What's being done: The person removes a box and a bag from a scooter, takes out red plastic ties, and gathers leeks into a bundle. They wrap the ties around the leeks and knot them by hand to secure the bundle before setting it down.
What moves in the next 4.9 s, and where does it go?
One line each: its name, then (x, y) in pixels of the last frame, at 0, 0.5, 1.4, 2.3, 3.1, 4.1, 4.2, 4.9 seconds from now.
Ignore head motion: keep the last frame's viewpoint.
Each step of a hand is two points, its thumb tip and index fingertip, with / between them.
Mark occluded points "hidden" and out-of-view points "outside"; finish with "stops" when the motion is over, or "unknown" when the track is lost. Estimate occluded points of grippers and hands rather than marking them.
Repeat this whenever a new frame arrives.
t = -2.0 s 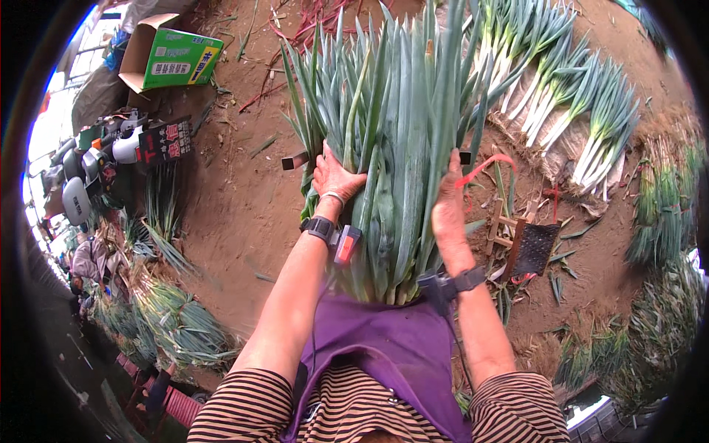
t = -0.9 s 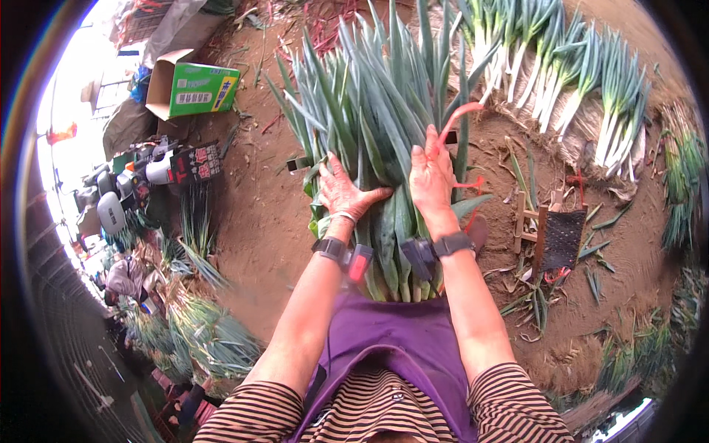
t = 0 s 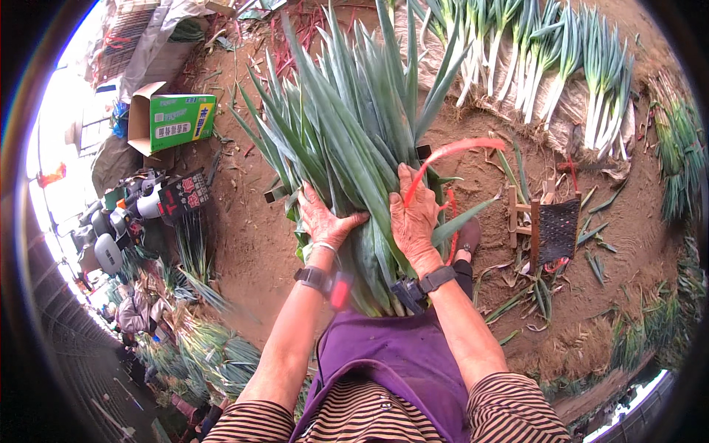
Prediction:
large bundle of leeks: (360, 177) (361, 173) (377, 183) (369, 209) stops
red plastic tie: (443, 151) (420, 116) (495, 159) (550, 265) (595, 276) (497, 331) (499, 327) (512, 335)
left hand: (367, 216)/(304, 184) (370, 203)/(311, 172) (367, 225)/(303, 187) (257, 236)/(258, 228) (307, 274)/(309, 269) (450, 244)/(455, 241) (452, 238)/(456, 237) (380, 129)/(362, 114)
right hand: (394, 195)/(408, 166) (400, 171)/(409, 147) (470, 194)/(478, 174) (615, 280)/(606, 279) unknown

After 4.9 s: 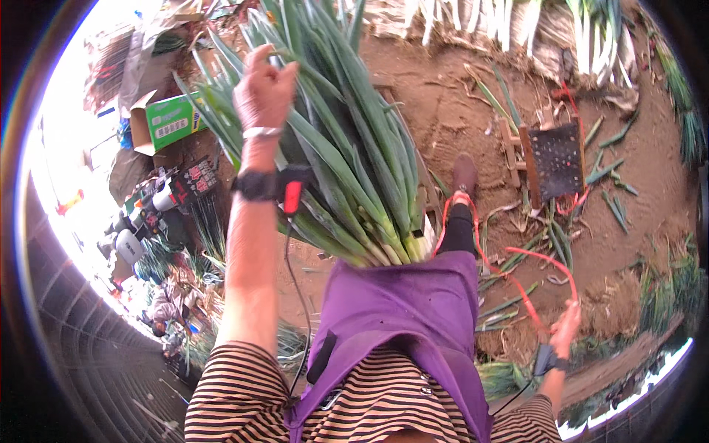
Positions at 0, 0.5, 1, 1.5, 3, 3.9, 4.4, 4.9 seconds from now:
red plastic tie: (515, 282) (541, 219) (508, 170) hidden hidden (323, 217) (339, 225) (338, 238)
left hand: (295, 70)/(278, 62) (259, 221)/(252, 216) (301, 239)/(297, 234) (332, 186)/(334, 186) unknown
right hand: (579, 304)/(569, 304) (641, 228)/(639, 220) (516, 135)/(519, 132) unknown

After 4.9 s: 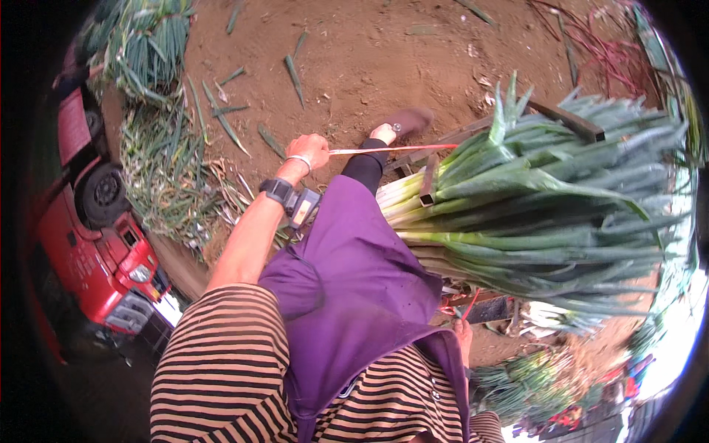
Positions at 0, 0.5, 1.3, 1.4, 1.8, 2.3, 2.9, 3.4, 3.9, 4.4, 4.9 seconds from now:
red plastic tie: (399, 148) (425, 180) (415, 201) (417, 200) (415, 188) (422, 202) (438, 289) (466, 307) (469, 311) (490, 328) (447, 290)
left hand: (326, 154)/(322, 152) (388, 199)/(377, 194) (358, 221)/(361, 211) (369, 220)/(374, 209) (397, 227)/(399, 217) (395, 252)/(390, 246) (402, 302)/(402, 294) (421, 284)/(419, 276) (422, 291)/(429, 287) (437, 310)/(435, 308) (469, 257)/(465, 252)
right hand: (460, 320)/(459, 320) (468, 354)/(466, 357) (515, 318)/(512, 314) (525, 313)/(521, 309) (539, 298)/(536, 292) (493, 315)/(487, 302) (492, 346)/(496, 333) (434, 333)/(423, 329) (435, 335)/(423, 332) (472, 322)/(477, 309) (440, 294)/(440, 280)

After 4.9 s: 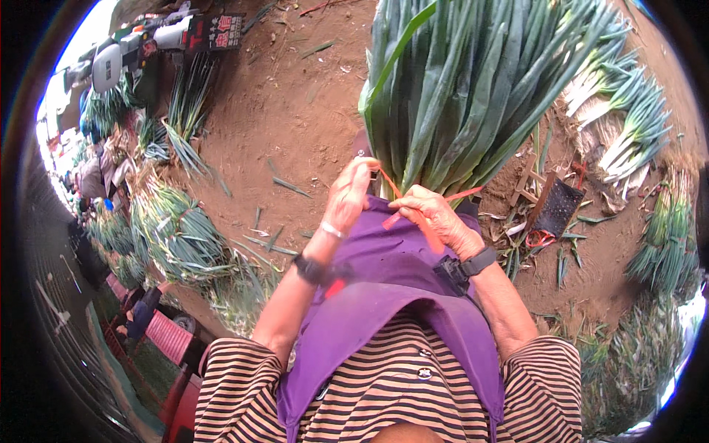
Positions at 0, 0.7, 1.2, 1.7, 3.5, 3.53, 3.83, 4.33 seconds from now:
large bundle of leeks: (449, 94) (449, 94) (449, 94) (449, 94) (465, 110) (468, 108) (469, 102) (459, 92)
red plastic tie: (401, 205) (419, 190) (419, 181) (426, 202) (453, 177) (453, 178) (454, 174) (438, 172)
left hand: (373, 174)/(381, 174) (413, 171)/(413, 183) (374, 152)/(380, 159) (394, 169)/(393, 192) (427, 167)/(416, 172) (427, 167)/(417, 172) (433, 162)/(425, 167) (426, 161)/(424, 166)
right hand: (403, 211)/(396, 204) (413, 183)/(416, 179) (473, 198)/(473, 203) (444, 189)/(448, 213) (448, 124)/(446, 138) (448, 124)/(448, 139) (457, 114)/(465, 130) (468, 130)/(475, 152)

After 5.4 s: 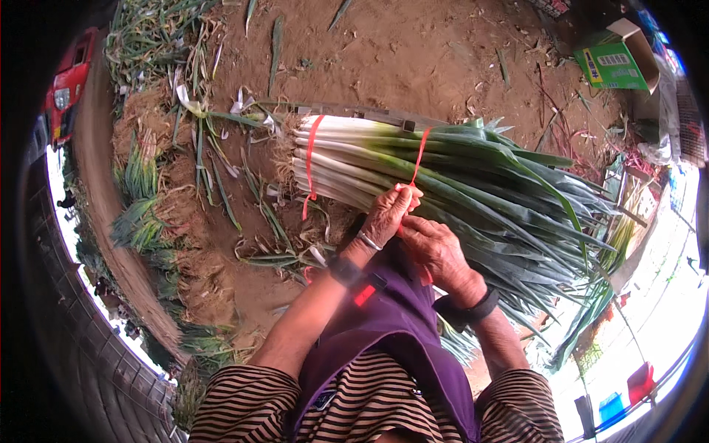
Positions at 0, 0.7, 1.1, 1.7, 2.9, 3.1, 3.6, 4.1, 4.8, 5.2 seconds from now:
large bundle of leeks: (443, 183) (443, 183) (443, 183) (443, 183) (430, 182) (427, 176) (417, 165) (401, 156) stops
red plastic tie: (419, 164) (420, 167) (421, 175) (425, 175) (437, 178) (444, 173) (441, 159) (424, 161) (410, 148) (411, 162)
left hand: (405, 184)/(420, 193) (409, 190)/(403, 180) (418, 203)/(415, 208) (410, 215)/(406, 217) (418, 219)/(414, 223) (424, 215)/(421, 219) (421, 212)/(420, 214) (406, 201)/(401, 205) (380, 162)/(388, 178) (405, 189)/(406, 205)
right hand: (412, 246)/(404, 229) (428, 178)/(424, 178) (435, 154)/(425, 171) (444, 120)/(446, 141) (438, 129)/(441, 143) (441, 126)/(444, 139) (438, 120)/(442, 135) (450, 163)/(442, 155) (428, 135)/(425, 152) (430, 167)/(436, 190)

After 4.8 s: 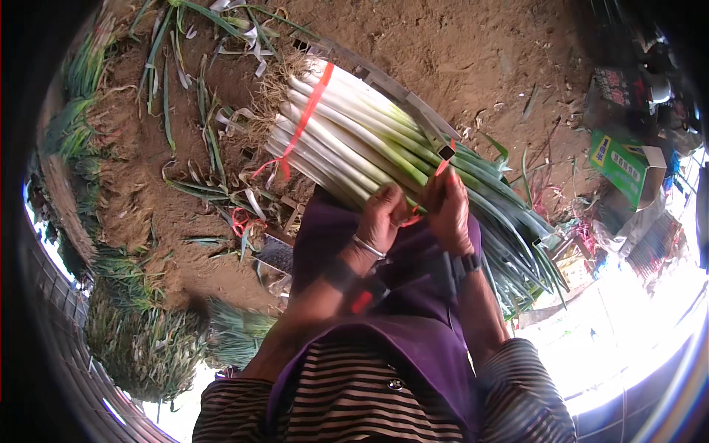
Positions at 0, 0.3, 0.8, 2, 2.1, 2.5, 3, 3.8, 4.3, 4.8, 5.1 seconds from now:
large bundle of leeks: (410, 166) (410, 166) (402, 161) (402, 166) (402, 166) (398, 167) (400, 180) stops
red plastic tie: (434, 179) (434, 204) (431, 190) (427, 192) (424, 193) (425, 190) (415, 196) (423, 196) (421, 201) stops
left hand: (396, 181)/(395, 202) (412, 228)/(405, 244) (417, 230)/(406, 233) (414, 231)/(404, 231) (415, 229)/(406, 228) (416, 206)/(406, 209) (409, 187)/(395, 200) (409, 225)/(394, 226) (402, 205)/(389, 208) (416, 171)/(405, 191) (403, 183)/(390, 196)
right hand: (457, 171)/(444, 187) (456, 228)/(447, 249) (472, 148)/(466, 161) (456, 144)/(449, 154) (456, 145)/(450, 155) (452, 142)/(447, 148) (447, 142)/(444, 148) (482, 152)/(478, 173) (486, 184)/(476, 204) (377, 263)/(384, 267) (438, 259)/(428, 268)

